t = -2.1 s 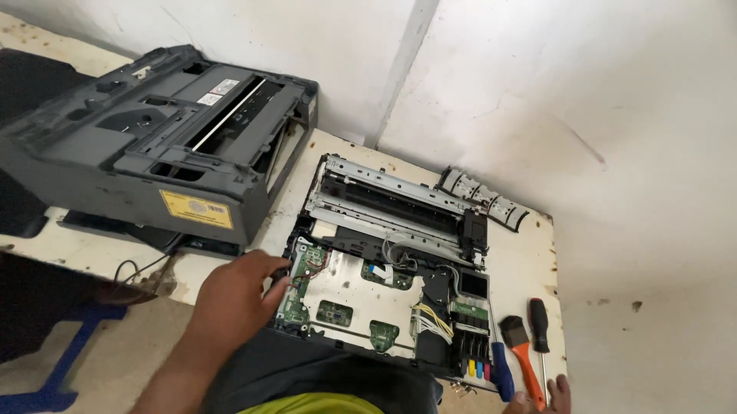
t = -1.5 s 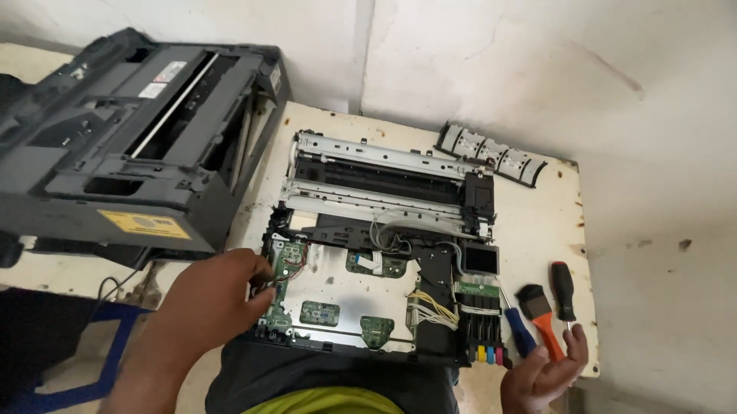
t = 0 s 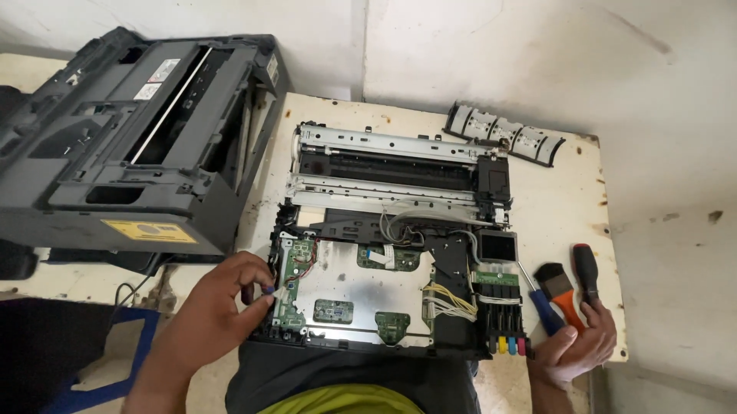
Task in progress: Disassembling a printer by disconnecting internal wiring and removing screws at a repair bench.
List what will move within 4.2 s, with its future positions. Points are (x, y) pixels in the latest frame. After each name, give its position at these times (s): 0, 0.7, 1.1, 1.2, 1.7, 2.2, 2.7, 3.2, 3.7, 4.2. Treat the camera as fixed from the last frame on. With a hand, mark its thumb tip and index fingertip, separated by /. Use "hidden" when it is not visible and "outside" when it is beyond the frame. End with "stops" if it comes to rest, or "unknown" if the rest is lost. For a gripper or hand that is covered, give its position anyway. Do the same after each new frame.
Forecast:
left hand: (270, 298)/(271, 294) (274, 300)/(285, 286) (277, 305)/(286, 283) (279, 303)/(285, 291) (276, 305)/(280, 297) (275, 306)/(281, 290) (278, 309)/(280, 297) (276, 310)/(277, 309) (277, 306)/(270, 316) (276, 299)/(279, 278)
right hand: (578, 330)/(583, 308) (573, 331)/(575, 310) (570, 329)/(573, 308) (570, 329)/(572, 309) (567, 325)/(567, 309) (564, 324)/(563, 309) (562, 319)/(560, 306) stops

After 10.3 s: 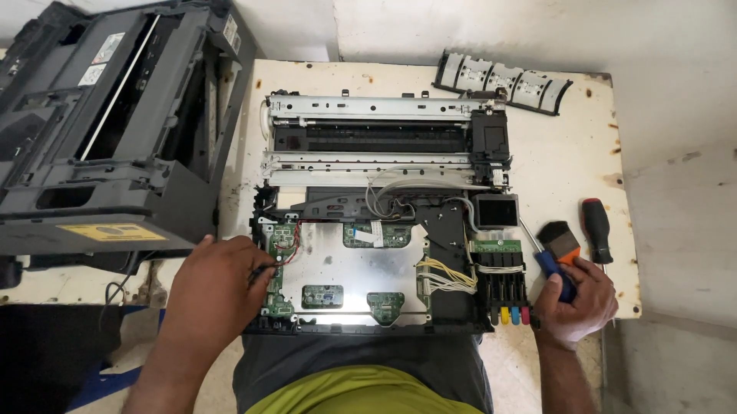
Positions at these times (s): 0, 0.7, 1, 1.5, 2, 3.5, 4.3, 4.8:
left hand: (270, 275)/(271, 262) (268, 270)/(270, 269) (271, 270)/(271, 270) (261, 297)/(261, 253) (271, 282)/(272, 273) (268, 282)/(264, 291) (226, 268)/(229, 256) (215, 266)/(215, 274)
right hand: (560, 274)/(563, 270) (558, 273)/(562, 270) (560, 275)/(563, 271) (559, 275)/(562, 269) (560, 274)/(563, 268) (560, 275)/(564, 271) (316, 262)/(302, 224) (261, 250)/(266, 240)

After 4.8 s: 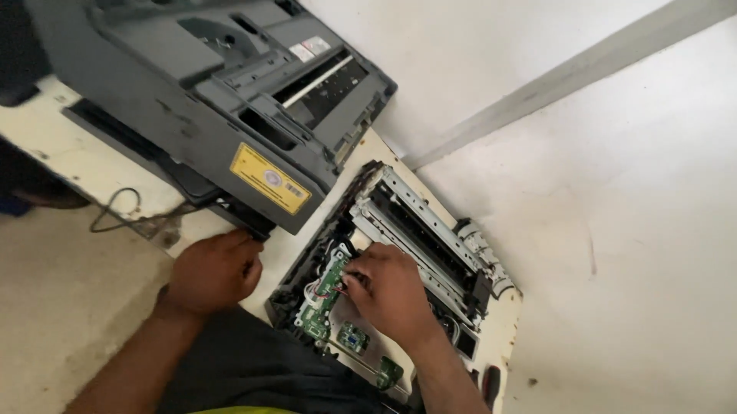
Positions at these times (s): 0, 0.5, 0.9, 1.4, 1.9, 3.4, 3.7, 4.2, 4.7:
open printer chassis: (375, 287) (375, 287) (375, 287) (375, 287) (375, 287) (375, 287) (392, 298) (395, 295) (401, 293)
left hand: (262, 255)/(251, 262) (252, 261)/(257, 256) (255, 260)/(258, 255) (255, 258)/(258, 254) (255, 257)/(257, 256) (287, 351)/(278, 282) (322, 377)/(285, 275) (309, 360)/(286, 273) (272, 322)/(258, 281)
right hand: (346, 277)/(347, 271) (357, 282)/(354, 277) (353, 283)/(351, 278) (352, 282)/(355, 280) (352, 282)/(352, 282) outside outside outside/(494, 413) outside

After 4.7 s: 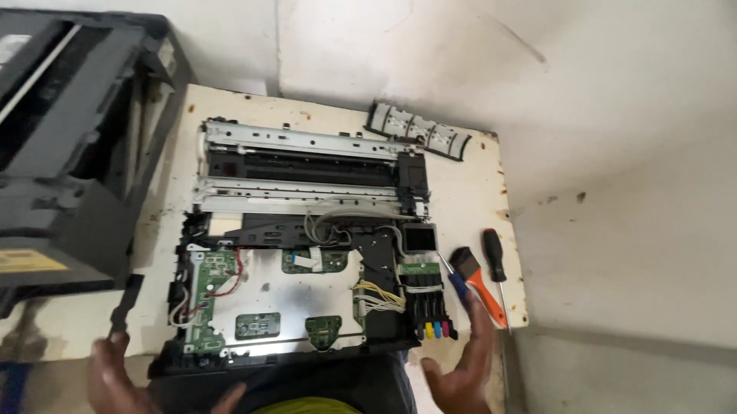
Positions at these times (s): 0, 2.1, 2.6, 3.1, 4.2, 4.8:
yellow and white wire bundle: (379, 297) (390, 308) (392, 304) (386, 303) (370, 295) (370, 298)
right hand: (425, 357)/(479, 303) (406, 314)/(391, 288) (387, 314)/(379, 290) (372, 318)/(366, 290) (381, 304)/(375, 296) (380, 331)/(370, 322)

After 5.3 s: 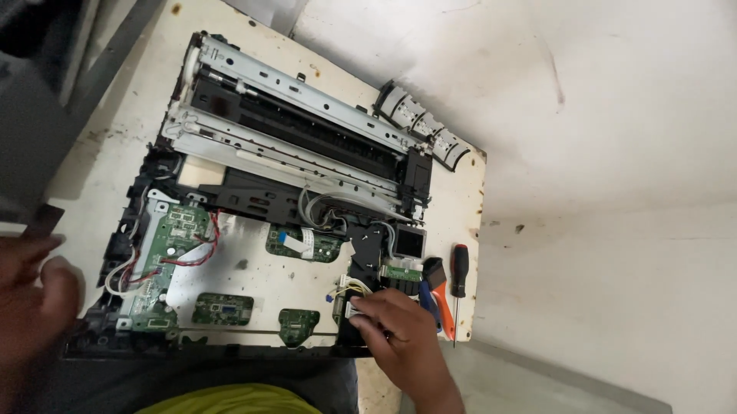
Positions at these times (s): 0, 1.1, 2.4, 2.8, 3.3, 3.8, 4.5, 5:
left hand: (57, 263)/(61, 238) (57, 267)/(63, 240) (37, 242)/(22, 268) (40, 295)/(57, 239) (55, 262)/(64, 236) (60, 265)/(73, 235) (58, 263)/(66, 234) (56, 266)/(62, 238)
right hand: (353, 321)/(352, 300) (349, 315)/(348, 297) (348, 320)/(346, 314) (354, 322)/(350, 314) (350, 319)/(348, 306) (354, 316)/(350, 312) (353, 323)/(351, 313) (365, 291)/(363, 288)

